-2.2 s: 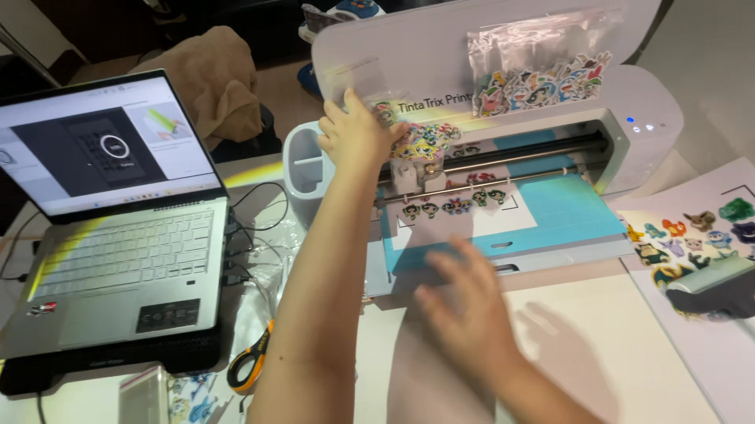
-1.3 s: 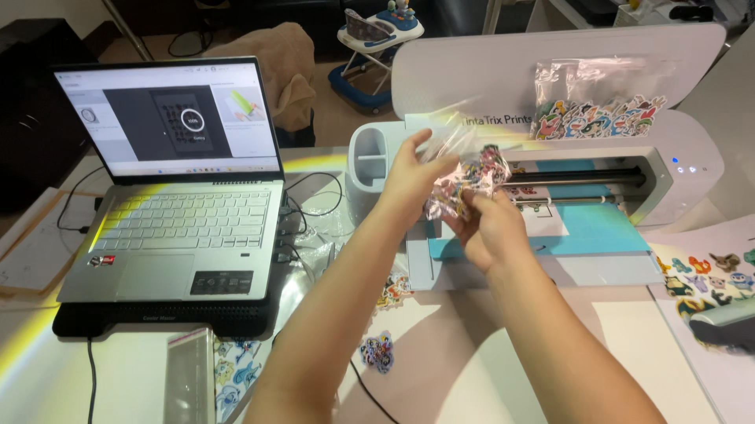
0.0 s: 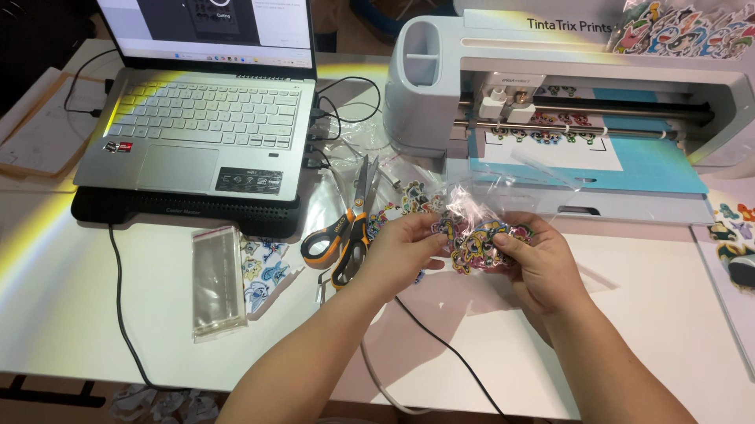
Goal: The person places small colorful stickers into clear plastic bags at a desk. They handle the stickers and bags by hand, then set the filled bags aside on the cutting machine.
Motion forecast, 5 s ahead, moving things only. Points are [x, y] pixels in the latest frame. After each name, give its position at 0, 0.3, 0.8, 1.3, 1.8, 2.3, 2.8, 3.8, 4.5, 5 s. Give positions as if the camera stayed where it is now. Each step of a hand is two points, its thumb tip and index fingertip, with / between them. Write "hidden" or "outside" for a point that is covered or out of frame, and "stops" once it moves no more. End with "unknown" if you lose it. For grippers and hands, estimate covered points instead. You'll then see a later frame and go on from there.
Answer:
clear bags filled with colorful stickers: [481, 231] [486, 227] [489, 215] [488, 220] [474, 224] [470, 227] [479, 229] [491, 251] [491, 217] [505, 1]
left hand: [447, 239]/[443, 221] [440, 228]/[437, 227] [448, 236]/[445, 208] [453, 237]/[460, 215] [447, 235]/[455, 223] [453, 237]/[461, 225] [458, 241]/[470, 209] [458, 262]/[469, 227] [464, 238]/[470, 220] [493, 27]/[481, 13]
right hand: [497, 235]/[503, 219] [513, 229]/[523, 213] [531, 223]/[551, 211] [522, 228]/[536, 215] [514, 239]/[527, 223] [504, 238]/[510, 219] [500, 243]/[513, 241] [481, 258]/[511, 207] [506, 238]/[545, 188] [469, 269]/[485, 225]

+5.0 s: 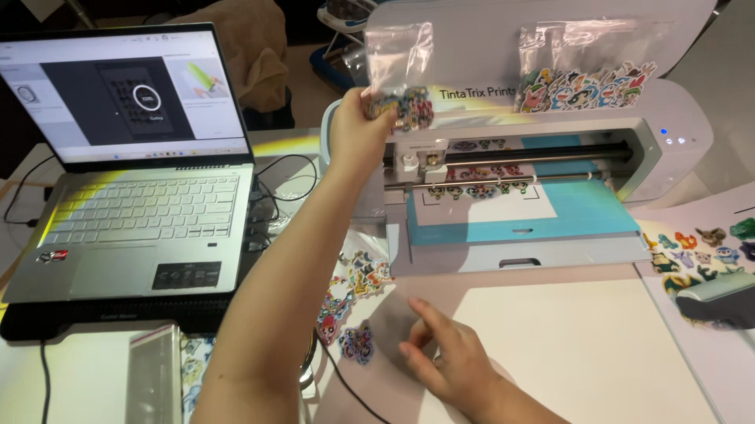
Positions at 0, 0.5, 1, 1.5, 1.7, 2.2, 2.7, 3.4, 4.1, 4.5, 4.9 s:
clear bags filled with colorful stickers: [400, 90] [436, 85] [424, 84] [433, 84] [430, 85] [438, 90] [439, 87] [430, 99] stops
left hand: [394, 112]/[383, 99] [421, 101]/[413, 85] [415, 110]/[377, 52] [447, 137]/[437, 111] [462, 148]/[450, 110] [489, 161]/[477, 111] [480, 168]/[477, 121] [347, 283]/[342, 278] [273, 281]/[272, 274] [153, 277]/[158, 253] [136, 280]/[151, 262]
right hand: [406, 347]/[416, 299] [400, 354]/[405, 315] [401, 355]/[404, 318] [404, 357]/[402, 322] [404, 358]/[401, 326] [397, 361]/[395, 337] [399, 362]/[394, 338] [407, 339]/[404, 320] [388, 314]/[381, 305] [284, 288]/[281, 280] [257, 306]/[263, 295]

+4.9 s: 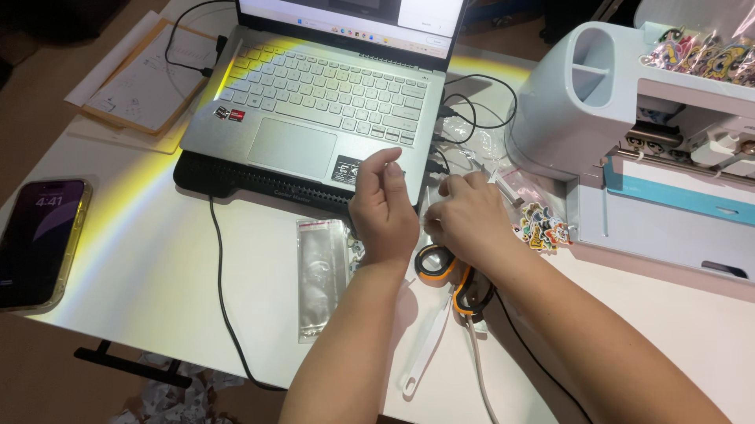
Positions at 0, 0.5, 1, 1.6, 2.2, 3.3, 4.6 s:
clear plastic bag: hidden hidden hidden [523, 271] [578, 256] [571, 313] [513, 218]
left hand: [382, 167]/[395, 152] [406, 176]/[418, 163] [438, 189]/[447, 180] [453, 195]/[460, 176] [550, 268]/[538, 216] [576, 307]/[566, 245] [493, 207]/[475, 182]
right hand: [429, 228]/[435, 219] [428, 223]/[439, 208] [431, 207]/[438, 187] [537, 250]/[527, 255] [691, 302]/[581, 282] [583, 330]/[589, 294] [541, 306]/[540, 278]

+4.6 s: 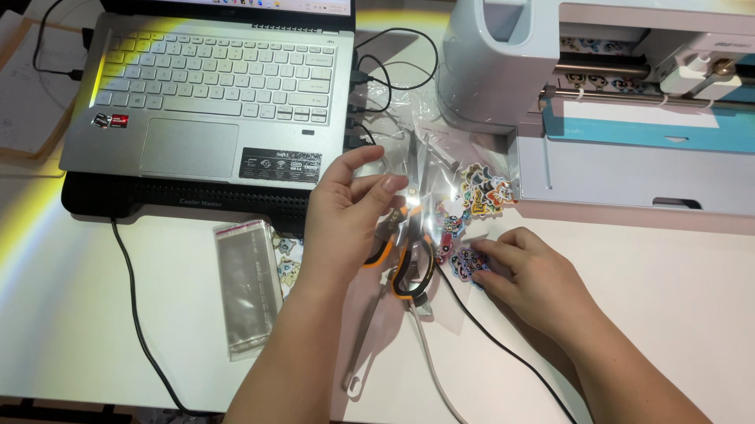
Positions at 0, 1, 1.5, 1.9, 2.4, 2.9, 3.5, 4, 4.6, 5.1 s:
clear plastic bag: [427, 188] [485, 263] [510, 292] [544, 277] [545, 288] [506, 252] [448, 159] [449, 166] stops
purple cartoon sticker: [470, 263] [541, 241] [487, 297] [507, 265] [492, 266] [462, 246] [398, 182] [404, 186] [401, 182] [400, 180]
blue cartoon sticker: hidden hidden hidden hidden hidden hidden [468, 263] [486, 259] [479, 279] [466, 273]
pink and blue cartoon sticker: hidden hidden hidden hidden hidden hidden [459, 266] [469, 264] [467, 266] [471, 282]
left hand: [400, 181]/[382, 155] [465, 258]/[469, 208] [483, 273]/[486, 227] [489, 265]/[488, 217] [483, 265]/[484, 209] [480, 266]/[477, 204] [408, 187]/[354, 127] [419, 190]/[392, 140] [417, 187]/[406, 152] [411, 186]/[398, 151]
right hand: [482, 276]/[480, 245] [552, 236]/[559, 237] [501, 302]/[511, 292] [524, 267]/[547, 203] [516, 275]/[518, 215] [500, 283]/[510, 214] [476, 276]/[472, 238] [496, 265]/[495, 245] [495, 277]/[486, 264] [483, 261]/[480, 240]

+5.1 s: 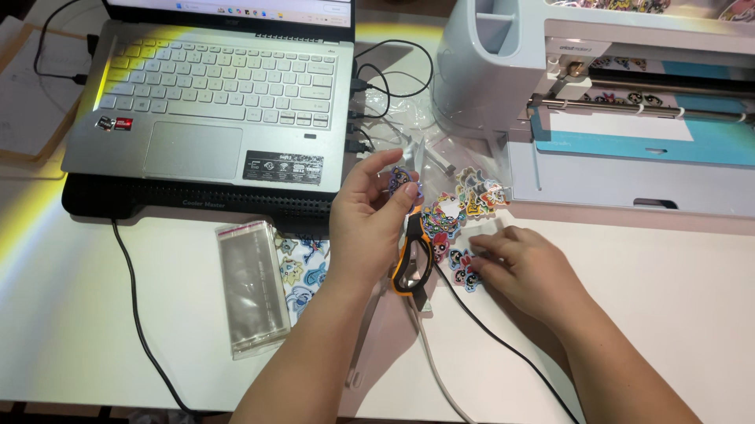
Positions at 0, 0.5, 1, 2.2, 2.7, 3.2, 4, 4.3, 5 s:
clear plastic bag: [448, 171] [453, 173] [459, 181] [508, 239] [520, 255] [524, 274] [537, 282] [533, 279] [543, 280]
purple cartoon sticker: [402, 181] [413, 187] [418, 191] [458, 226] [477, 242] [468, 262] [481, 292] stops
blue cartoon sticker: [465, 271] [464, 272] [473, 257] [548, 240] [518, 245] [520, 255] [503, 266] [509, 262] [504, 259]
left hand: [415, 185]/[402, 153] [428, 195]/[418, 158] [430, 198]/[424, 163] [469, 236]/[442, 163] [490, 254]/[466, 178] [494, 252]/[476, 193] [481, 275]/[489, 213] [485, 268]/[490, 209] [483, 269]/[498, 209]
right hand: [480, 259]/[477, 239] [468, 277]/[459, 239] [487, 263]/[487, 253] [565, 237]/[586, 231] [536, 246]/[566, 238] [535, 249]/[556, 226] [506, 263]/[524, 216] [502, 272]/[513, 219] [511, 272]/[519, 236]

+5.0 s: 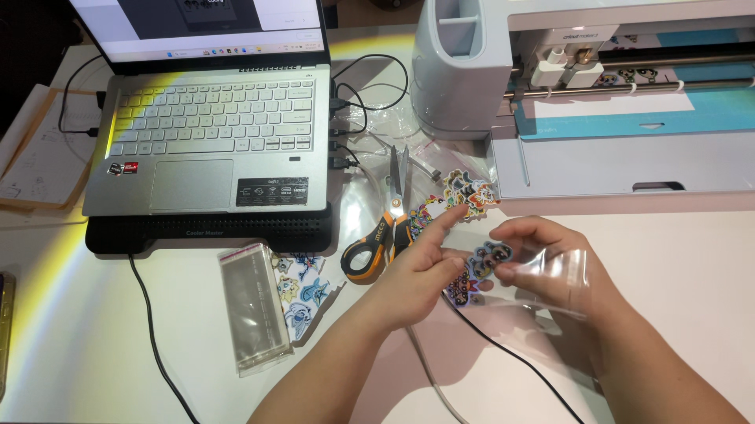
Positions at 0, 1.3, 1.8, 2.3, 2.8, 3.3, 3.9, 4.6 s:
clear plastic bag: [525, 277] [519, 273] [505, 250] [490, 231] [494, 257] [494, 236] [491, 240] [481, 233]
purple cartoon sticker: [458, 289] [462, 289] [459, 272] [444, 252] [450, 258] [444, 248] [447, 252] [439, 244]
blue cartoon sticker: [490, 258] [474, 255] [462, 239] [450, 219] [458, 229] [453, 215] [452, 216] [447, 211]
left hand: [460, 270]/[471, 209] [461, 274]/[459, 214] [460, 265]/[456, 210] [430, 234]/[430, 194] [441, 245]/[447, 195] [428, 249]/[432, 196] [429, 252]/[440, 199] [423, 244]/[430, 189]
right hand: [495, 271]/[501, 233] [496, 261]/[495, 256] [501, 251]/[497, 250] [509, 258]/[501, 251] [485, 265]/[474, 257] [501, 250]/[490, 224] [502, 251]/[485, 223] [498, 252]/[482, 228]

